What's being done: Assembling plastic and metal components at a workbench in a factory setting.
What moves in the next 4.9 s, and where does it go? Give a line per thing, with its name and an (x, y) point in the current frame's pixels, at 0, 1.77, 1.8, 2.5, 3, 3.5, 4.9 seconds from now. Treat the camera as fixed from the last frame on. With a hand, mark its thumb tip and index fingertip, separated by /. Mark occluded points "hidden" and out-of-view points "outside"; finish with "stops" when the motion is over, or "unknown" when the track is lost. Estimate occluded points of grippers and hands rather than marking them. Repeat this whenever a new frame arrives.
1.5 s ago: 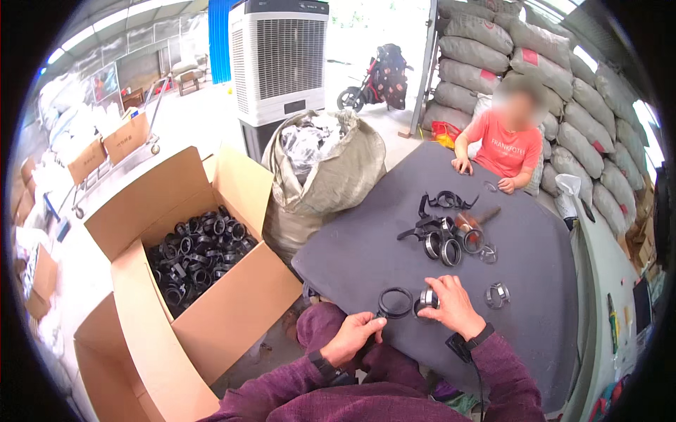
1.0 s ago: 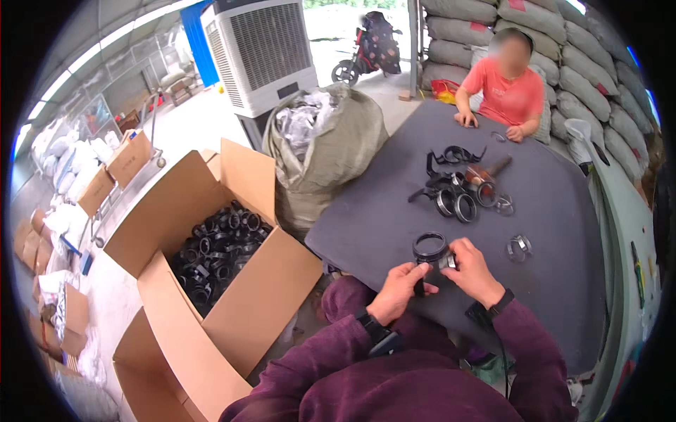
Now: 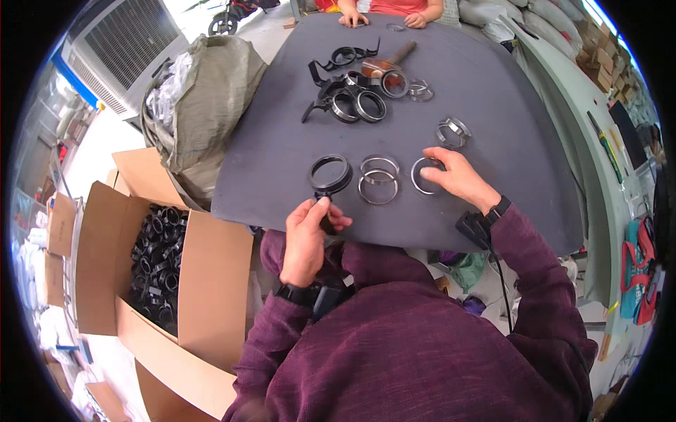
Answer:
black plastic ring with handle: (330, 176) (328, 220) (328, 221) hidden hidden (337, 79) (367, 131)
silver metal ring: (428, 175) (328, 212) (328, 213) hidden hidden (344, 81) (371, 125)
left hand: (322, 200)/(334, 210) (325, 238)/(329, 246) (325, 239)/(329, 246) (327, 242)/(331, 242) (323, 238)/(328, 243) (301, 186)/(297, 179) (314, 164)/(331, 173)
right hand: (427, 170)/(426, 153) (350, 218)/(313, 202) (349, 218)/(314, 202) (307, 234)/(292, 210) (307, 232)/(292, 205) (332, 95)/(339, 69) (387, 122)/(384, 112)

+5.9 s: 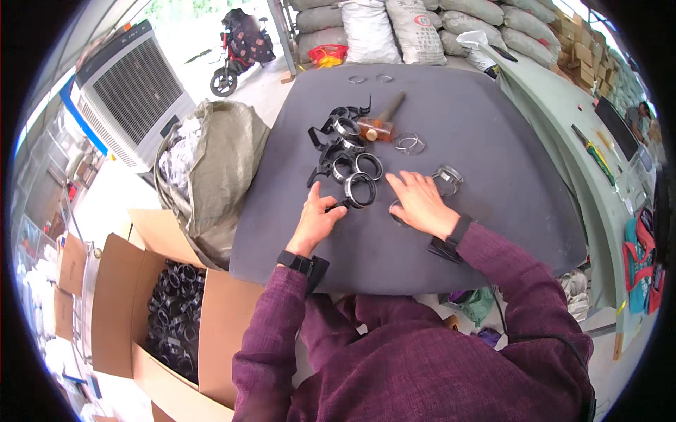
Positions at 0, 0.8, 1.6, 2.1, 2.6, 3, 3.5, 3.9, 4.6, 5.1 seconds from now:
black plastic ring with handle: (359, 191) (363, 154) (368, 138) hidden hidden hidden hidden hidden hidden hidden
silver metal ring: (361, 190) (365, 152) (369, 136) hidden hidden hidden hidden hidden hidden hidden
silver metal ring: (381, 228) (381, 228) (381, 228) (381, 228) (381, 228) (381, 228) (387, 191) hidden hidden hidden
amber-headed mallet: (379, 124) (382, 127) (409, 108) (484, 157) (494, 169) stops
pile of black handled rings with metal rims: (345, 153) (341, 137) (342, 125) (337, 126) stops
left hand: (342, 209)/(338, 206) (350, 174)/(347, 170) (351, 158)/(352, 148) (339, 177)/(333, 162) (315, 251)/(316, 249) (329, 250)/(326, 248) (229, 286)/(229, 283) (196, 340)/(177, 341) (194, 338)/(191, 335) (184, 344)/(183, 344)
right hand: (399, 209)/(392, 175) (381, 128)/(386, 119) (411, 106)/(412, 97) (482, 152)/(489, 151) (449, 178)/(448, 161) (451, 165)/(448, 156) (417, 182)/(423, 179) (400, 164)/(396, 151) (412, 174)/(398, 161) (399, 178)/(387, 166)

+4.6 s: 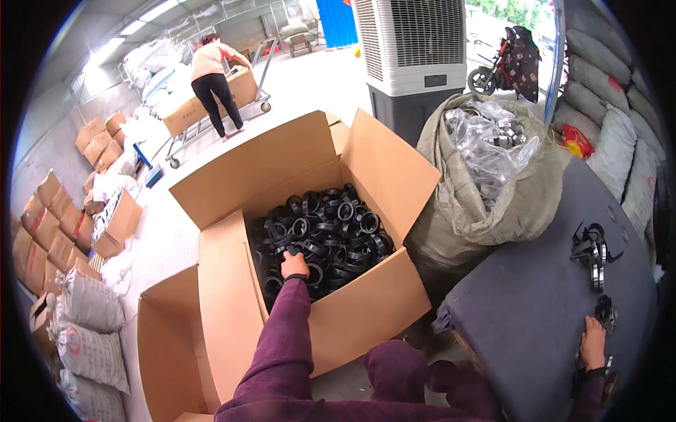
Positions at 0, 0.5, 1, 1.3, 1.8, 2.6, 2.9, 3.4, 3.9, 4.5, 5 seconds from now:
silver metal ring: (572, 360) (572, 360) (572, 360) (572, 360) (572, 360) (572, 360) (572, 360) (572, 360) (577, 365) (567, 384) (565, 387)
bunch of black plastic handled rings: (289, 252) (288, 252) (319, 202) (479, 231) (569, 312) (560, 313) (565, 307) (554, 313) stops
black plastic ring with handle: hidden hidden hidden hidden hidden (566, 332) (571, 332) (570, 363) (529, 386) (526, 385) (523, 383)
left hand: (302, 266)/(302, 260) (289, 262)/(287, 259) (310, 216)/(310, 200) (474, 244)/(482, 215) (562, 321)/(576, 303) (564, 327)/(564, 310) (557, 334)/(556, 329) (551, 369)/(551, 358) (511, 395)/(501, 403) (505, 393)/(497, 400) (501, 392)/(493, 397)
right hand: (586, 338)/(589, 319) (581, 334)/(585, 317) (583, 347)/(588, 331) (575, 348)/(585, 330) (575, 334)/(591, 299) (563, 345)/(575, 316) (571, 345)/(566, 335) (578, 364)/(573, 359) (569, 380)/(575, 374) (582, 377)/(575, 380) (556, 401)/(577, 377)

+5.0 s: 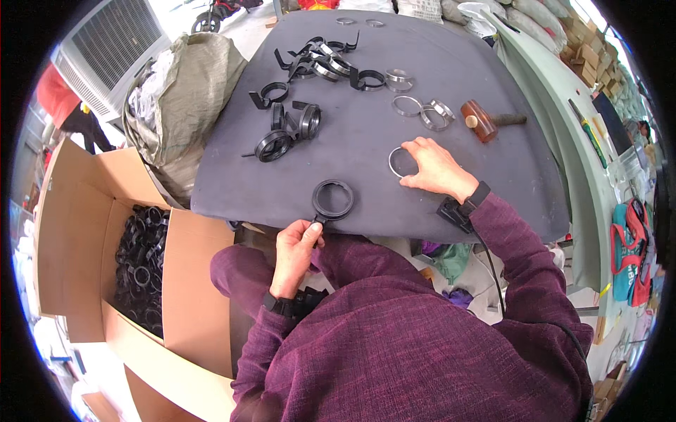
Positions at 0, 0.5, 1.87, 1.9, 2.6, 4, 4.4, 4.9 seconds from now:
silver metal ring: (405, 162) (393, 166) (331, 201) (330, 202) (318, 204) (329, 202) (321, 198) (315, 197)
amber-headed mallet: (485, 121) (485, 121) (485, 121) (485, 121) (485, 121) (483, 127) (484, 113) (331, 135)
black plastic ring with handle: (333, 199) (333, 200) (331, 206) (330, 207) (323, 219) (332, 205) (324, 200) (318, 199)
right hand: (406, 180)/(407, 145) (398, 190)/(392, 141) (355, 213)/(325, 181) (353, 215)/(322, 184) (321, 222)/(304, 192) (504, 137)/(501, 129) (494, 145)/(496, 143) (375, 182)/(360, 145)

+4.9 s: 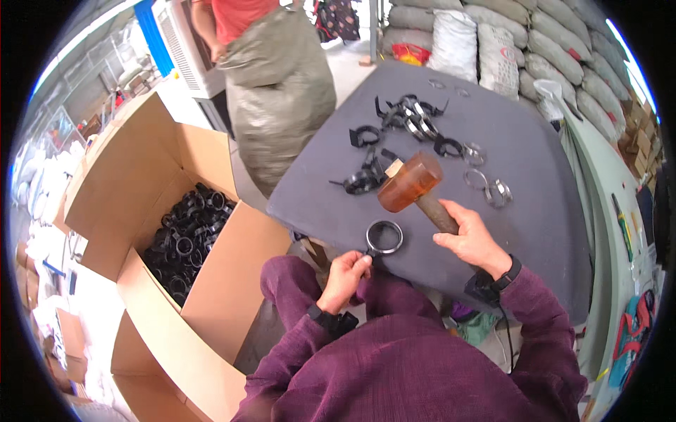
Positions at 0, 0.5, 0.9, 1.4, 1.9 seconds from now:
amber-headed mallet: (415, 189) (409, 141) (355, 104) (298, 166) (419, 153)
right hand: (438, 238)/(433, 204) (416, 188)/(421, 180) (375, 141)/(371, 130) (343, 210)/(325, 168) (439, 207)/(435, 164)

